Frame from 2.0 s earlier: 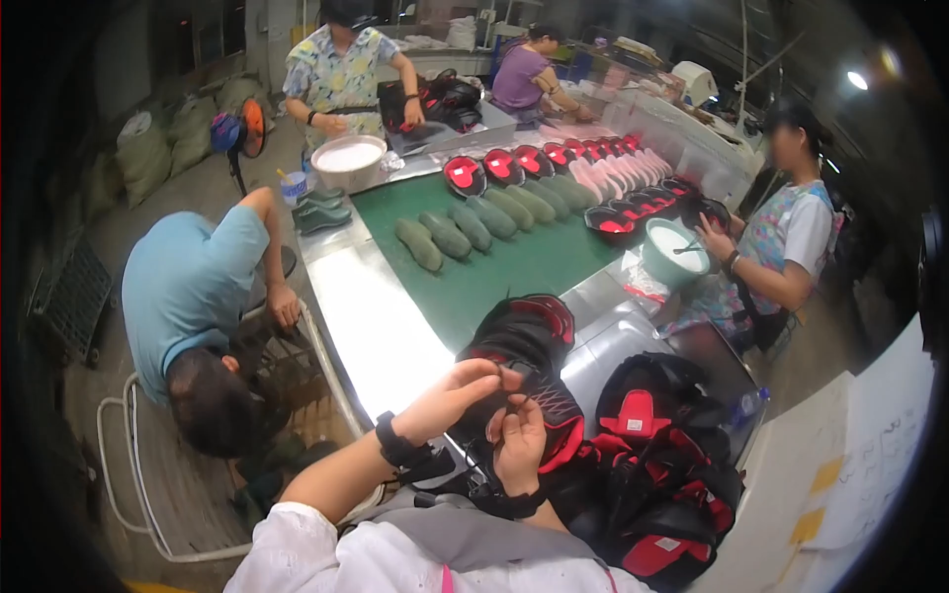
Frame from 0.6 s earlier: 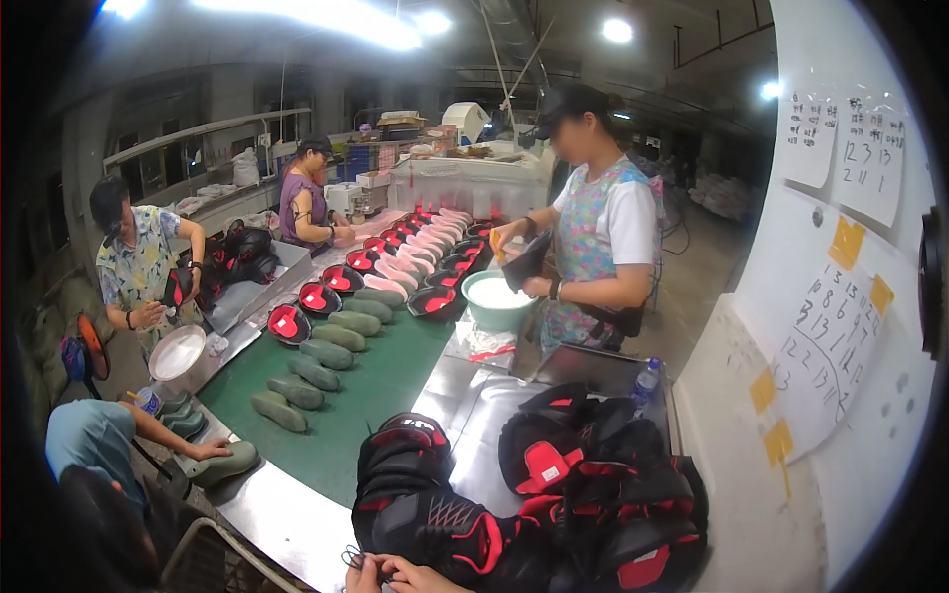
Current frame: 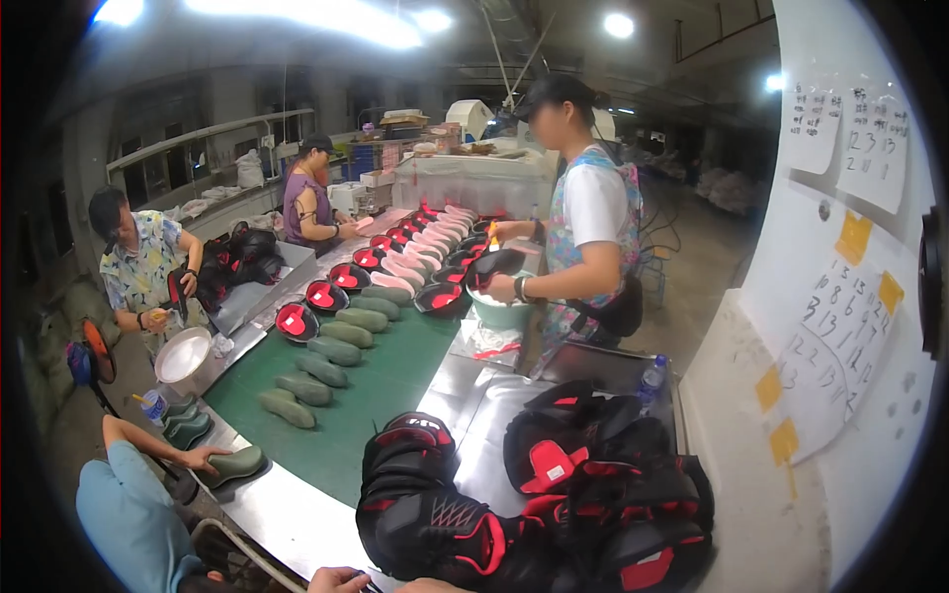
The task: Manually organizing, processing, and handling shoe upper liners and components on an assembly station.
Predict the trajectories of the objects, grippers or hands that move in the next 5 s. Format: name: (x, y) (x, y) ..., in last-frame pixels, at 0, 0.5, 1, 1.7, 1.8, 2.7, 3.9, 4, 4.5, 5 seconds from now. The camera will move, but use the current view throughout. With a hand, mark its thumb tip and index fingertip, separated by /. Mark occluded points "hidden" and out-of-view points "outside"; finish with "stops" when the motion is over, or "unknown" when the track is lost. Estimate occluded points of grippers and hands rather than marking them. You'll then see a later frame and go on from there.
black shoelace: (369, 586) (365, 568) (391, 557) (378, 561) (383, 561) (382, 551) (364, 545) (350, 546) (366, 558) (382, 583)
left hand: (366, 579)/(368, 582) (337, 562)/(329, 545) (389, 568)/(394, 557) (393, 570)/(400, 556) (392, 564)/(398, 551) (386, 560)/(404, 556) (325, 533)/(333, 533) (310, 535)/(319, 534) (368, 565)/(381, 569) (378, 590)/outside
right hand: outside (398, 586)/(391, 582) (399, 565)/(398, 572) (393, 571)/(383, 566) (397, 567)/(387, 566) (396, 566)/(393, 573) (409, 556)/(401, 558) (412, 547)/(402, 548) (405, 569)/(394, 554) (392, 585)/(381, 574)

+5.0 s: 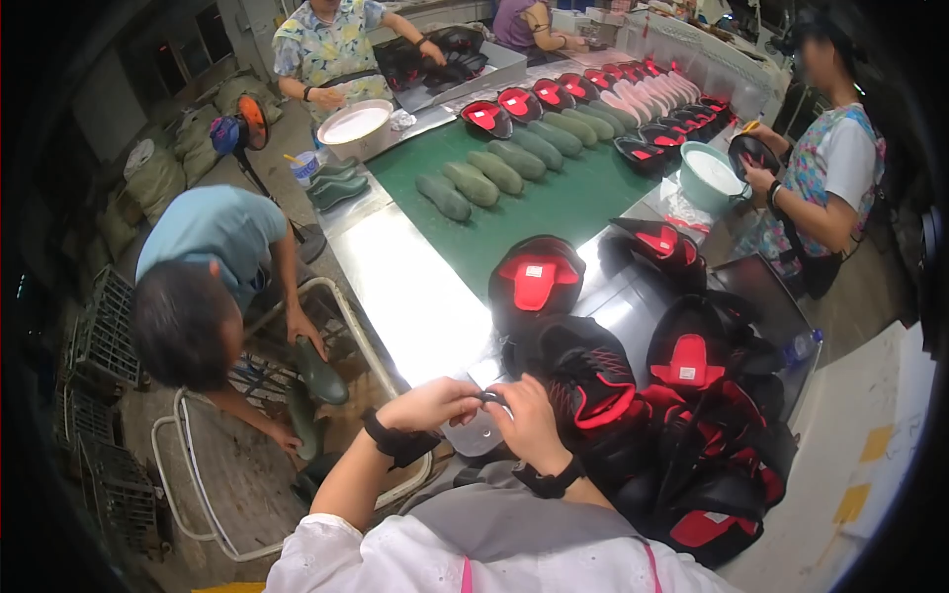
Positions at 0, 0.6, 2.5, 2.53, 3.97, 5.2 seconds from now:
black shoelace: (488, 397) (480, 379) (499, 376) (498, 376) hidden hidden
left hand: (478, 404)/(476, 415) (453, 372)/(460, 393) (484, 390)/(497, 394) (487, 393)/(497, 393) (475, 393)/(478, 395) (500, 413)/(502, 397)
right hand: (497, 405)/(493, 388) (512, 390)/(511, 399) (493, 403)/(500, 400) (496, 400)/(502, 399) (479, 399)/(483, 394) (501, 410)/(502, 406)

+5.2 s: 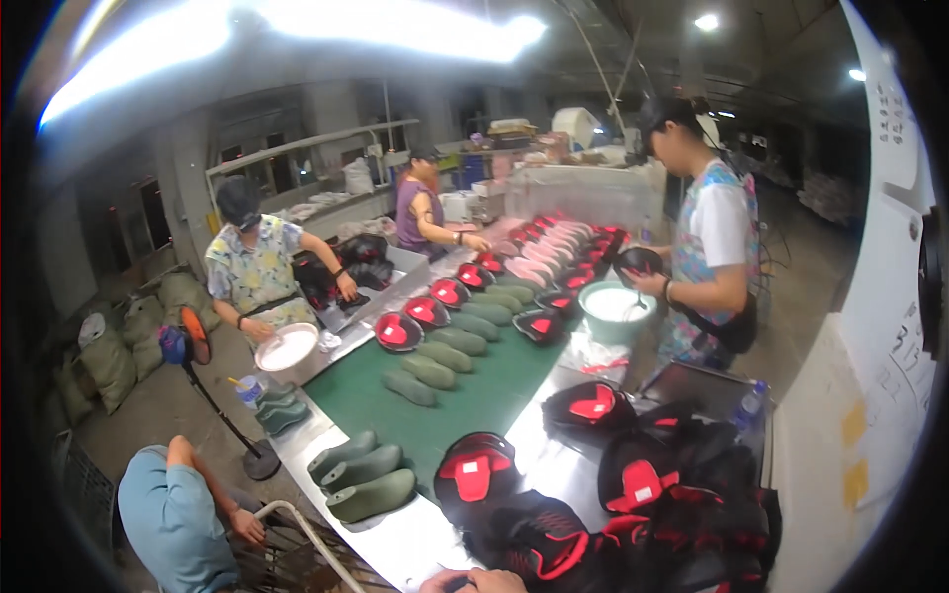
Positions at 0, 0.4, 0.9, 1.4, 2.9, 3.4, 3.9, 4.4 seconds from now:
left hand: (470, 587)/(468, 575) (475, 579)/(474, 571) (461, 582)/(462, 576) (456, 581)/(453, 573) (451, 569)/(453, 556) (463, 582)/(464, 569) (456, 579)/(454, 573) (451, 587)/(449, 576)
right hand: (469, 585)/(470, 581) (467, 577)/(477, 572) (468, 578)/(471, 574) (467, 574)/(470, 568) (461, 571)/(469, 558) (468, 579)/(481, 576) (465, 580)/(473, 580) (460, 587)/(462, 582)

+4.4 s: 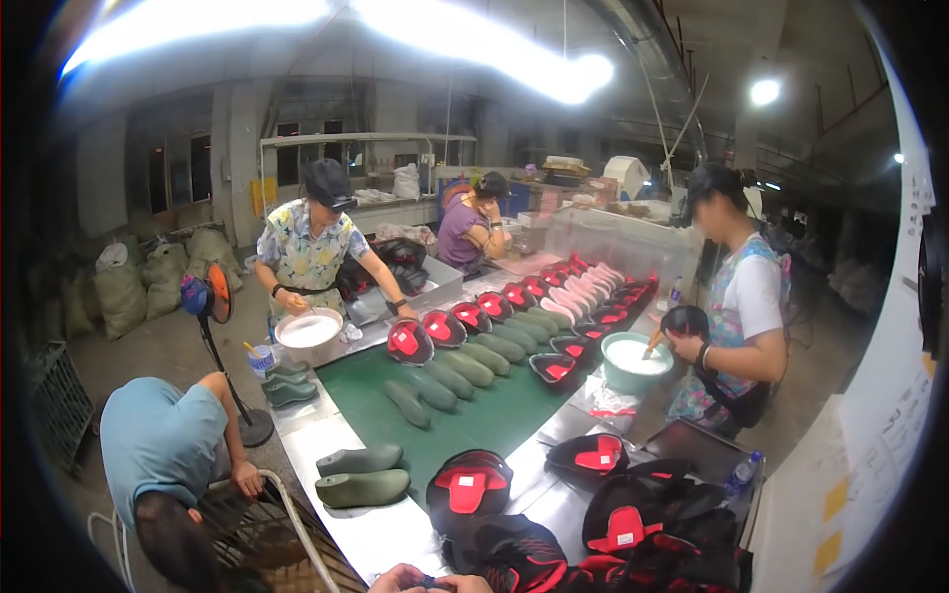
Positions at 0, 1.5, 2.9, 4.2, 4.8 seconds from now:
black shoelace: (429, 583) (426, 581) (425, 570) (408, 586) (432, 567)
left hand: (425, 589)/(425, 579) (441, 587)/(437, 577) (416, 566)/(409, 553) (420, 583)/(432, 592) (433, 574)/(446, 577)
right hand: (434, 590)/(437, 586) (440, 575)/(438, 585) (429, 583)/(423, 588) outside (436, 582)/(434, 582)

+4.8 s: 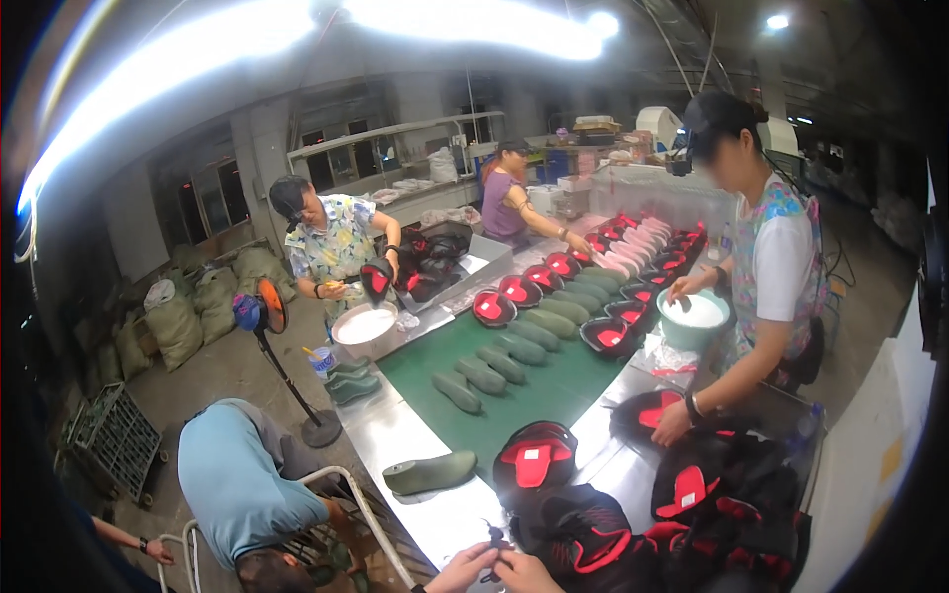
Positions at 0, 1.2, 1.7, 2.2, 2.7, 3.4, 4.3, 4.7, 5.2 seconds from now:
black shoelace: (497, 544) (485, 536) (485, 558) (509, 539) (510, 536) (508, 539) (512, 537) (516, 536) (511, 547)
left hand: (497, 551)/(511, 553) (494, 544)/(506, 539) (482, 550)/(485, 528) (502, 558)/(489, 517) (500, 550)/(500, 523) (503, 545)/(504, 540) (504, 544)/(505, 538) (510, 546)/(508, 534) (505, 548)/(507, 545)
right hand: (500, 560)/(499, 560) (486, 566)/(495, 536) (496, 556)/(507, 536) (520, 541)/(520, 531) (539, 535)/(534, 533) (517, 543)/(515, 535) (516, 545)/(522, 536) stops

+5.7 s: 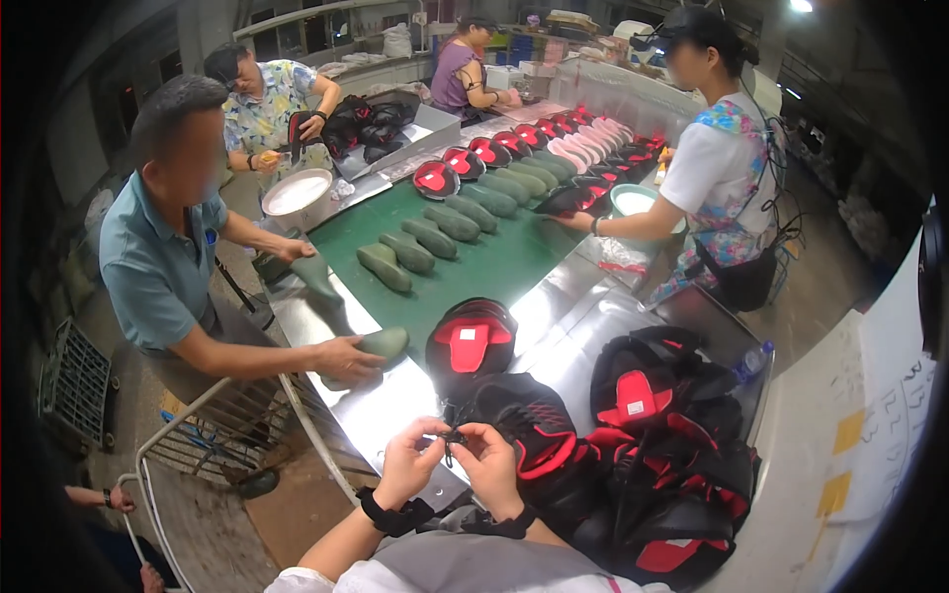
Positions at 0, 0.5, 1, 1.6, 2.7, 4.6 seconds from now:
black shoelace: (452, 436) (455, 434) (456, 440) (454, 430) (435, 425) (436, 465)
left hand: (444, 438)/(446, 434) (448, 439)/(449, 433) (447, 442)/(448, 441) (440, 435)/(443, 433) (389, 418)/(403, 421) (268, 500)/(267, 503)
right hand: (454, 445)/(459, 431) (470, 438)/(466, 432) (459, 444)/(463, 432) (478, 438)/(476, 428) (497, 431)/(489, 433) (529, 426)/(535, 419)

